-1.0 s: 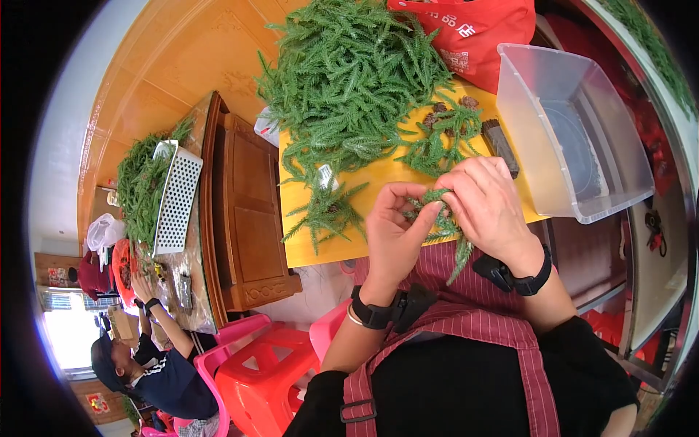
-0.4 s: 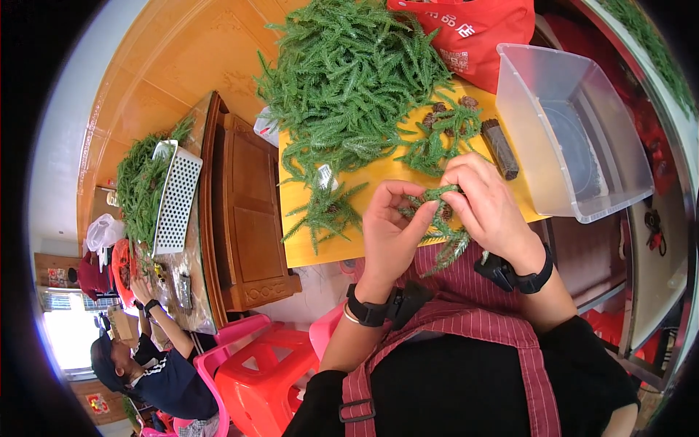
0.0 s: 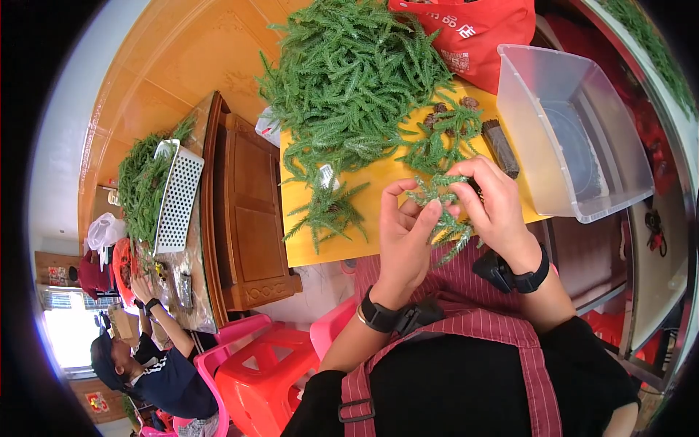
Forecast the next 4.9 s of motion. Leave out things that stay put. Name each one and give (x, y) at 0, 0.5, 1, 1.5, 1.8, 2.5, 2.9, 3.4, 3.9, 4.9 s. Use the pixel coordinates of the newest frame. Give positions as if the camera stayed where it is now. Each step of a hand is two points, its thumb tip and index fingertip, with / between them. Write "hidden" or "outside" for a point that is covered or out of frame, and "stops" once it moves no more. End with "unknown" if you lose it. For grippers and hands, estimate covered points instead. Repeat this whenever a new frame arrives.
left hand: (436, 204)/(419, 183) (427, 200)/(426, 187) (432, 206)/(419, 191) (427, 200)/(423, 187) (428, 203)/(425, 190) (432, 199)/(427, 190) (429, 196)/(425, 195) stops
right hand: (458, 184)/(457, 176) (460, 200)/(454, 178) (455, 199)/(450, 188) (451, 204)/(450, 190) (448, 202)/(451, 176) (441, 201)/(440, 185) (444, 203)/(441, 188) (452, 188)/(448, 181) (441, 206)/(438, 188) (445, 211)/(445, 217)

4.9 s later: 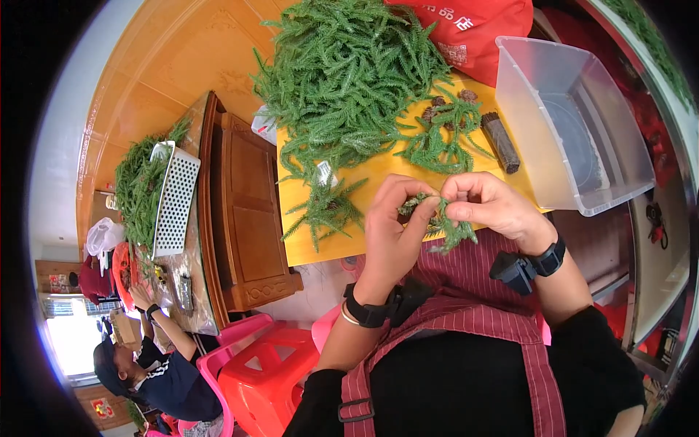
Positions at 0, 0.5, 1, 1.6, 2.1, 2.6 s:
green artificial pine sprig with pinecone: (442, 217) (438, 220) (431, 206) (440, 204) (441, 201) (445, 206)
left hand: (433, 201)/(428, 194) (425, 203)/(422, 198) (415, 200)/(412, 195) (427, 201)/(422, 197) (426, 194)/(422, 190) (431, 194)/(428, 190)
right hand: (447, 206)/(447, 212) (443, 210)/(459, 205) (437, 222)/(446, 215) (442, 206)/(442, 193) (441, 197)/(440, 177) (461, 195)/(452, 185)

